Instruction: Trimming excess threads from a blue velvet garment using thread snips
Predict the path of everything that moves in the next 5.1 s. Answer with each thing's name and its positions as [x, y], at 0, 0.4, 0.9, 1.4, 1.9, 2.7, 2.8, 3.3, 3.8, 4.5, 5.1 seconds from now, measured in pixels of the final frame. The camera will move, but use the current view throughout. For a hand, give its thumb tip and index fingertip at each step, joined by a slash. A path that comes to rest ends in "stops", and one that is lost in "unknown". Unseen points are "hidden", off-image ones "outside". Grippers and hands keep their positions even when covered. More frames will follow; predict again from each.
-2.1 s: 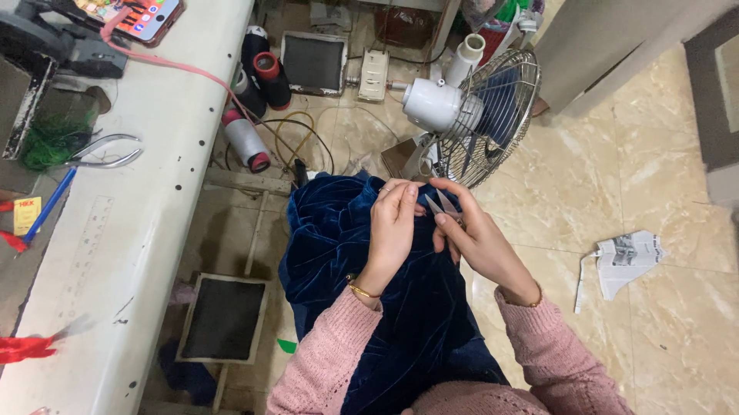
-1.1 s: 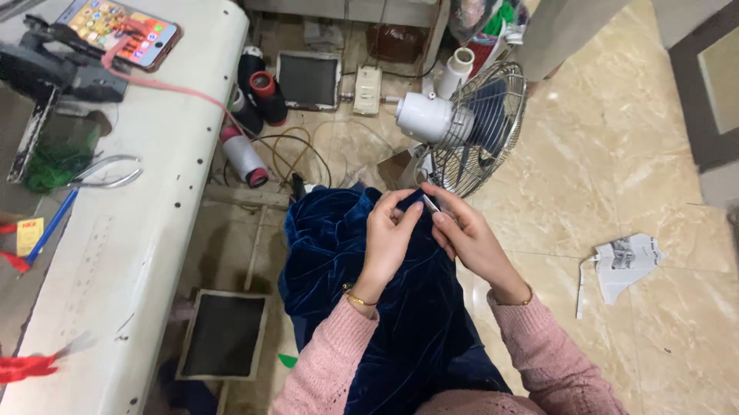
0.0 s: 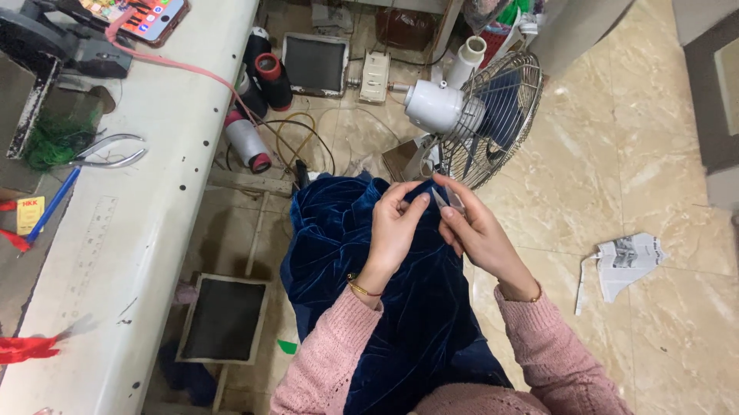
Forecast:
metal thread snips: [450, 206] [452, 207] [454, 200] [461, 209] [469, 212] [458, 212] [460, 210] [459, 201] [455, 204] [462, 202] [454, 218]
left hand: [428, 198]/[428, 186] [427, 199]/[429, 187] [431, 199]/[428, 190] [432, 213]/[437, 203] [425, 209]/[428, 198] [424, 216]/[412, 218] [429, 211]/[416, 214] [435, 207]/[437, 187] [430, 201]/[417, 203] [432, 197]/[423, 198] [422, 199]/[424, 220]
right hand: [447, 209]/[436, 176] [449, 208]/[438, 176] [454, 204]/[444, 178] [434, 211]/[437, 192] [438, 208]/[440, 190] [437, 208]/[438, 207] [439, 206]/[437, 200] [436, 208]/[438, 209] [442, 206]/[438, 213] [436, 207]/[443, 201] [427, 223]/[434, 205]

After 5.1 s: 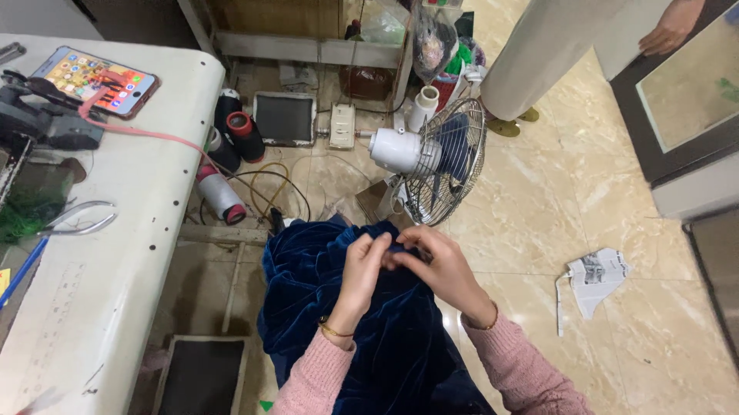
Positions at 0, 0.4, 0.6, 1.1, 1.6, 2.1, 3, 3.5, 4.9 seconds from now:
metal thread snips: [420, 250] [435, 223] [434, 241] [408, 245] [420, 249] [417, 252] [443, 227] [430, 230] [425, 241]
left hand: [390, 235]/[394, 255] [383, 228]/[387, 243] [381, 227]/[390, 234] [384, 224]/[390, 237] [390, 227]/[394, 243] [393, 230]/[396, 238] [386, 227]/[390, 243] [388, 230]/[391, 245] [397, 249]/[402, 242]
right hand: [395, 258]/[400, 239] [438, 223]/[428, 205] [428, 240]/[416, 217] [408, 251]/[396, 224] [418, 243]/[405, 221] [414, 246]/[404, 218] [416, 224]/[420, 224] [395, 237]/[401, 233] [405, 246]/[407, 241]

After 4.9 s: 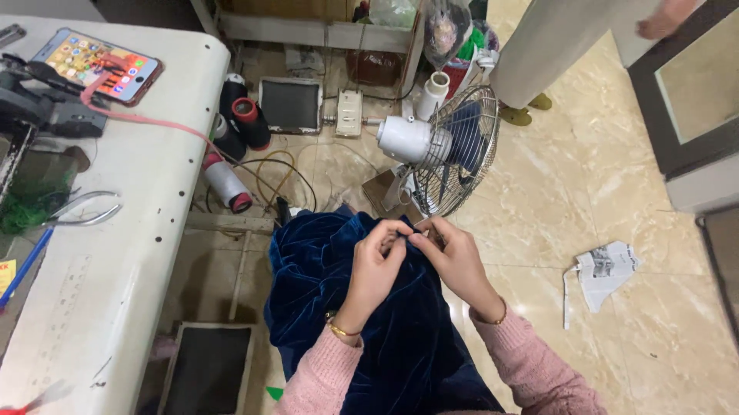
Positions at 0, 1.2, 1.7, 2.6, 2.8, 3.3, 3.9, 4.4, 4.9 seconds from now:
blue velvet garment: [360, 309] [358, 299] [353, 311] [357, 328] [354, 329] [360, 327] [354, 318] [353, 307] [354, 309]
metal thread snips: [433, 234] [432, 246] [459, 250] [403, 241] [399, 245] [404, 237] [433, 235] [424, 230] [416, 232]
left hand: [405, 242]/[410, 234] [384, 234]/[384, 223] [393, 278]/[384, 270] [364, 220]/[376, 226] [363, 215]/[374, 231] [367, 215]/[377, 227] [397, 237]/[388, 227] [396, 242]/[398, 224] [393, 240]/[394, 232]
right hand: [413, 239]/[415, 233] [401, 258]/[414, 229] [430, 248]/[421, 239] [403, 244]/[389, 215] [397, 249]/[383, 217] [404, 239]/[390, 210] [406, 237]/[408, 233] [400, 240]/[401, 233] [399, 241]/[404, 244]

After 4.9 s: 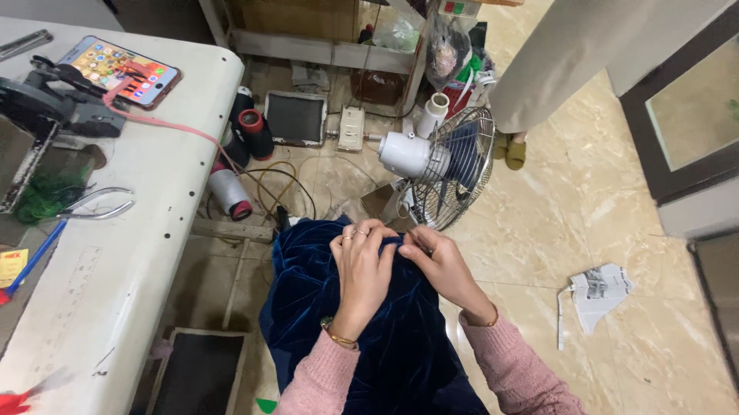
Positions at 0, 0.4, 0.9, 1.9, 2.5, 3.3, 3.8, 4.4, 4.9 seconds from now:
blue velvet garment: [356, 314] [360, 308] [356, 296] [357, 302] [352, 325] [353, 311] stops
metal thread snips: [417, 241] [449, 235] [420, 255] [431, 234] [419, 233] [420, 235] [420, 242] [420, 231] [415, 234]
left hand: [395, 248]/[396, 240] [428, 269]/[423, 273] [377, 243]/[377, 270] [371, 240]/[369, 247] [379, 229]/[376, 223] [386, 237]/[383, 234] [389, 240]/[387, 237] [385, 234]/[383, 238] [377, 230]/[377, 244]
right hand: [400, 249]/[405, 252] [430, 232]/[433, 232] [399, 262]/[407, 243] [415, 246]/[419, 211] [408, 234]/[396, 218] [397, 235]/[398, 235] [395, 240]/[396, 241] [416, 238]/[412, 217] [413, 241]/[404, 223]

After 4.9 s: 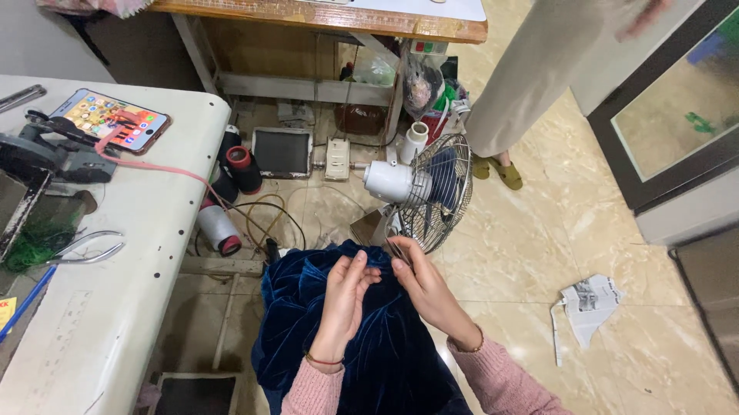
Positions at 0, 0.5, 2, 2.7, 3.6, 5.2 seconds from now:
blue velvet garment: [346, 331] [345, 345] [340, 347] [349, 339] [345, 340] [351, 332]
metal thread snips: [400, 255] [388, 265] [409, 253] [402, 263] [419, 263] [429, 233]
left hand: [363, 253]/[364, 267] [358, 250]/[359, 265] [360, 250]/[367, 260] [371, 250]/[373, 264] [336, 239]/[343, 254] unknown
right hand: [397, 262]/[388, 245] [389, 273]/[377, 246] [396, 258]/[397, 228] [380, 261]/[383, 259] [407, 257]/[394, 258] [396, 245]/[405, 226]

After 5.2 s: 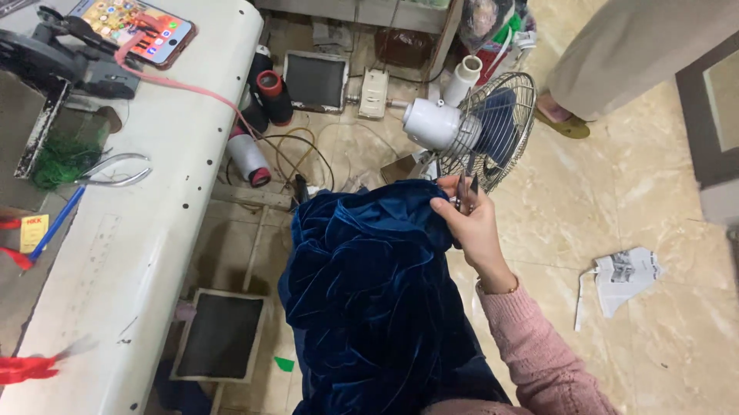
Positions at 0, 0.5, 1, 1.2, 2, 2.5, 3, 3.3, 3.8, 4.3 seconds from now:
blue velvet garment: [372, 288] [373, 291] [370, 283] [379, 281] [369, 301] [367, 308] stops
metal thread snips: [466, 194] [449, 202] [446, 212] [447, 241] [468, 192] [433, 202] [437, 198] [416, 225] stops
right hand: [429, 203]/[440, 183] [418, 212]/[425, 197] [421, 217]/[418, 205] [415, 252]/[415, 238] [448, 198]/[446, 187] [412, 206]/[408, 199] [434, 203]/[430, 188] [420, 228]/[406, 209] [422, 226]/[410, 206] [426, 224]/[408, 204]

